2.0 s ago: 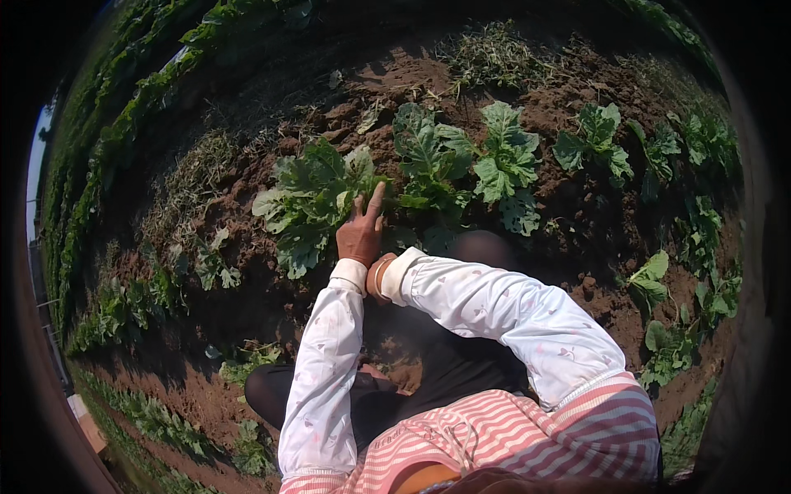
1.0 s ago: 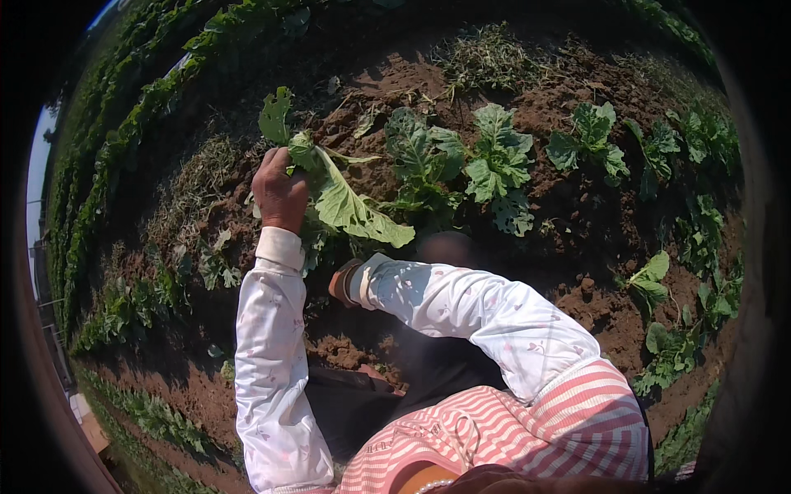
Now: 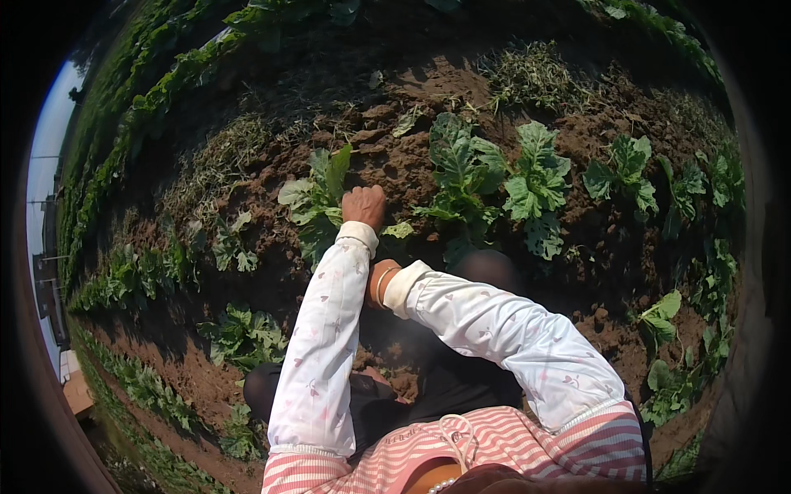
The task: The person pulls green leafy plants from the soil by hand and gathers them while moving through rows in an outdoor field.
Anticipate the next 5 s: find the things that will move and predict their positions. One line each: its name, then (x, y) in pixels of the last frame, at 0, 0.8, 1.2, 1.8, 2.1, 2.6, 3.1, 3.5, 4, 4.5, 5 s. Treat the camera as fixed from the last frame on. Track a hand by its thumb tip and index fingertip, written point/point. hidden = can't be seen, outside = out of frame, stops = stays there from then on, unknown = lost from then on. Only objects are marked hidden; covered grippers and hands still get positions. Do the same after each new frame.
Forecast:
broad-leaved green plant: (323, 207) (323, 207) (323, 207) (323, 207) (323, 207) (323, 207) (333, 217) (331, 221) (330, 221) (375, 185) (350, 208)
left hand: (374, 199)/(371, 200) (365, 155)/(362, 161) (351, 271)/(341, 251) (379, 251)/(380, 249) (378, 269)/(370, 256) (379, 227)/(375, 227) (379, 222)/(373, 231) (380, 220)/(371, 218) (358, 248)/(357, 250) (394, 227)/(385, 220) (348, 238)/(346, 220)
right hand: (371, 296)/(367, 294) (375, 298)/(372, 292) (374, 251)/(375, 247) (381, 243)/(369, 231) (385, 212)/(371, 198) (378, 212)/(370, 198) (366, 223)/(365, 213) (366, 212)/(368, 207) (361, 208)/(357, 203) (364, 229)/(356, 222) (378, 259)/(376, 260)

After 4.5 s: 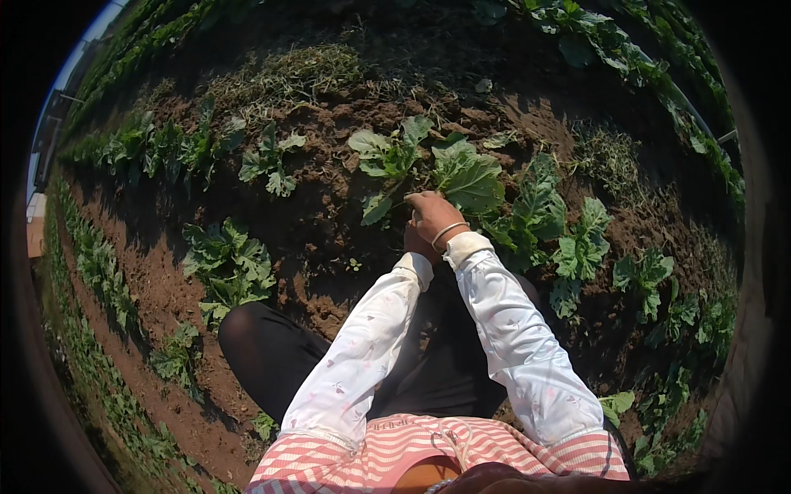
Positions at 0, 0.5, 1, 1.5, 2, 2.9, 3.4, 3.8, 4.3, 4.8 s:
broad-leaved green plant: (460, 180) (420, 187) (432, 178) (433, 180) (457, 168) (468, 206) (340, 258) stops
left hand: (437, 224)/(431, 213) (387, 211)/(395, 194) (412, 208)/(412, 196) (411, 197)/(409, 190) (420, 203)/(418, 201) (428, 199)/(425, 190) (377, 234)/(374, 222) (411, 203)/(402, 198) (413, 194)/(401, 189) (425, 216)/(423, 208)
right hand: (417, 212)/(411, 201) (416, 247)/(410, 246) (421, 242)/(417, 239) (454, 207)/(447, 174) (447, 204)/(446, 190) (456, 176)/(457, 164) (469, 165)/(470, 155) (465, 170)/(467, 161) (461, 172)/(463, 163) (444, 174)/(446, 167)

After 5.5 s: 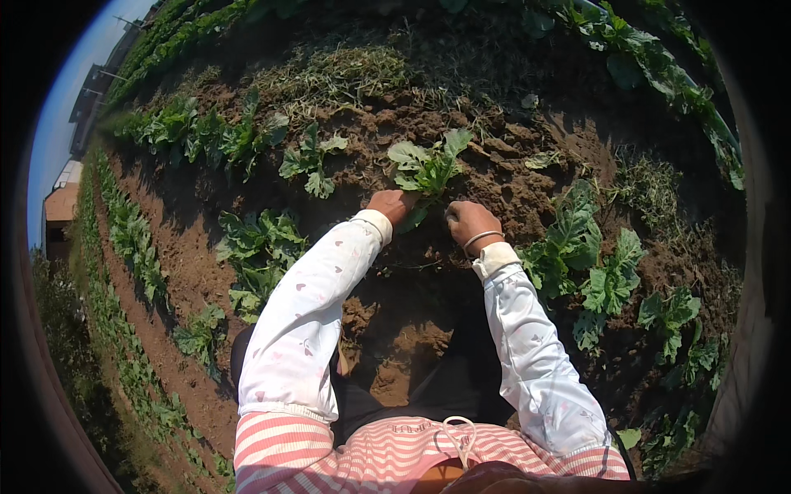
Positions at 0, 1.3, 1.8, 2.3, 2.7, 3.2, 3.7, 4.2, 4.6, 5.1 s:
left hand: (411, 206)/(413, 198) (279, 180)/(274, 176) (285, 140)/(283, 142) (289, 148)/(286, 151) (290, 147)/(289, 149) (292, 147)/(289, 146) (264, 168)/(260, 168) (272, 162)/(259, 156) (275, 149)/(268, 152) (271, 153)/(268, 148)
right hand: (452, 216)/(452, 216) (391, 187)/(391, 184) (399, 190)/(399, 188) (402, 191)/(399, 187) (404, 191)/(399, 186) (400, 192)/(397, 188) (400, 194)/(396, 187) (408, 193)/(402, 186) stops

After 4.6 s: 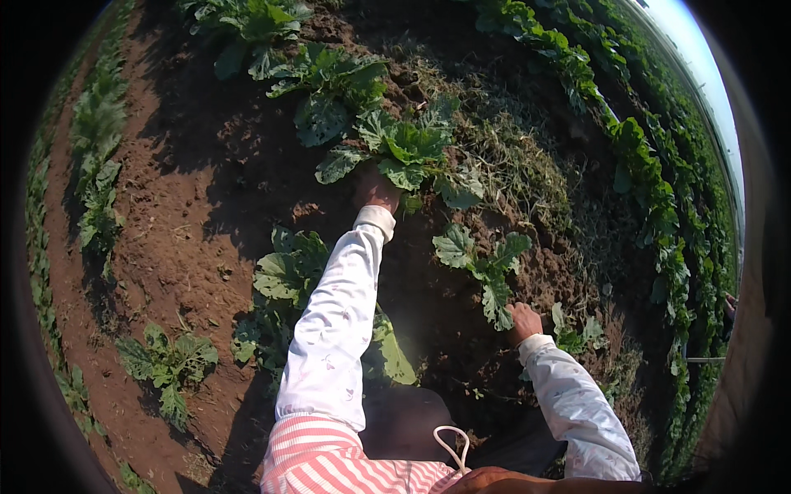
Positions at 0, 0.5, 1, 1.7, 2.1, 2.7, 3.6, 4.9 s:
left hand: (390, 173)/(374, 165) (369, 164)/(364, 153) (370, 184)/(362, 175) (412, 208)/(410, 191) (391, 354)/(387, 308) (265, 338)/(255, 318) (267, 358)/(250, 340) (272, 364)/(258, 344)
right hand: (514, 327)/(509, 313) (513, 323)/(510, 312) (513, 324)/(509, 312) (511, 322)/(508, 309) (510, 316)/(509, 303) (524, 305)/(525, 297) (164, 313)/(156, 307) (155, 314)/(144, 301)

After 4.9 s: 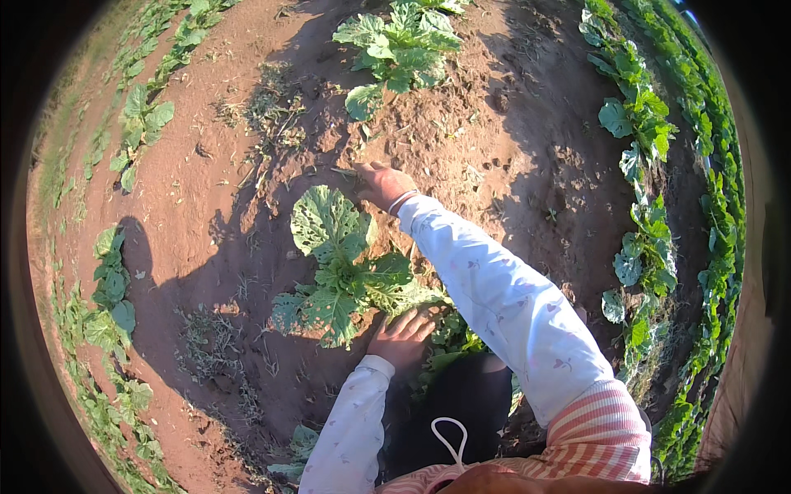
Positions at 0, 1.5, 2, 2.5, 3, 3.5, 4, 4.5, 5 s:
green plant with holey leaves: (628, 361) (628, 361) (631, 251) (643, 263) (505, 293) (505, 293) (505, 293) (505, 293) hidden
left hand: (421, 345)/(431, 324) (403, 343)/(403, 320) (398, 347)/(400, 319) (401, 343)/(401, 319) (396, 340)/(400, 318) (393, 344)/(397, 318) (379, 350)/(399, 325) (384, 341)/(390, 322) (332, 135)/(325, 136)
right hand: (364, 195)/(362, 168) (620, 290)/(623, 275) (633, 242)/(638, 248) (653, 252)/(645, 250) (638, 262)/(646, 261) (643, 247)/(643, 247) (626, 261)/(625, 258) (620, 247)/(620, 243) (620, 244)/(626, 238)

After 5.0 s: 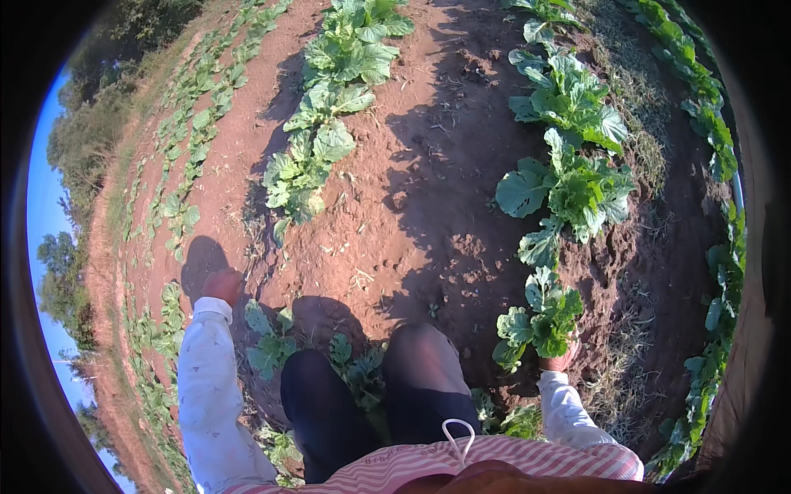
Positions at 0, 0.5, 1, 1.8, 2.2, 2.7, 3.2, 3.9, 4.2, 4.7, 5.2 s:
small plant with yellowed leaves: (300, 206) (300, 206) (298, 198) (309, 191) (420, 194) (437, 196) stops
left hand: (238, 285)/(238, 283) (330, 246)/(331, 238) (297, 196)/(298, 193) (306, 189)/(303, 187) (383, 187)/(391, 170) (328, 114)/(327, 102) (349, 122)/(344, 100) (332, 123)/(331, 122) stops
right hand: (542, 333)/(558, 324) (553, 341)/(565, 333) (564, 366)/(573, 356) (502, 249)/(501, 241) (485, 236)/(487, 228) (469, 250)/(470, 242) (463, 253)/(463, 247) (464, 266)/(467, 262) (466, 265)/(466, 259) (466, 261)/(468, 258) (464, 253)/(465, 252)

